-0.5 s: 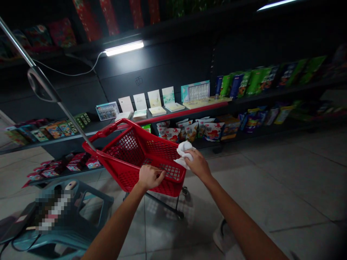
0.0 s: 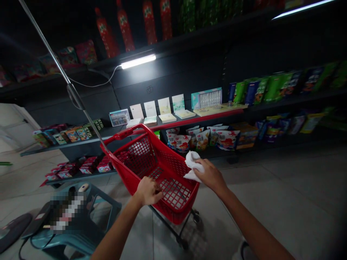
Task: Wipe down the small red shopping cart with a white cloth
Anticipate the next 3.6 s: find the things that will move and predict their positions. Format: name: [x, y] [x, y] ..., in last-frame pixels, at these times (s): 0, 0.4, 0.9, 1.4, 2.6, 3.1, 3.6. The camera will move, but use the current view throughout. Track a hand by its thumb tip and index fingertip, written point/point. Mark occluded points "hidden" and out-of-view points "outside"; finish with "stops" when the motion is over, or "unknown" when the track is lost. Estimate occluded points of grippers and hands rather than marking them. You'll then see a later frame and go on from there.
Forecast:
small red shopping cart: [155, 173] [158, 176] [163, 183] [158, 185] [164, 175] [163, 176] [164, 180]
white cloth: [193, 165] [197, 173] [203, 169] [172, 176] [152, 171] [158, 136] [175, 148]
left hand: [160, 193]/[155, 198] [158, 197]/[154, 201] [142, 179]/[145, 171] [132, 164]/[127, 156] [138, 160]/[136, 153] [139, 160]/[136, 153] [141, 160]/[138, 153]
right hand: [196, 168]/[195, 163] [198, 173]/[197, 168] [203, 169]/[201, 166] [181, 179]/[175, 174] [156, 168]/[153, 167] [164, 139]/[162, 135] [170, 144]/[174, 145]

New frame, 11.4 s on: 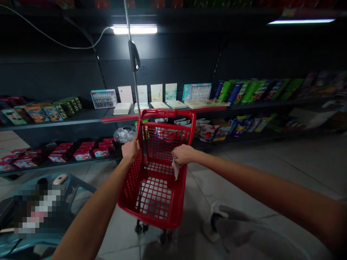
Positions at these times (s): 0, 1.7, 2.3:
small red shopping cart: [159, 170] [165, 155] [168, 151]
white cloth: [176, 168] [182, 152] [194, 158]
left hand: [137, 141]/[135, 142] [149, 176]/[147, 182] [151, 170]/[148, 178]
right hand: [176, 160]/[176, 159] [183, 149]/[184, 150] [194, 161]/[194, 153]

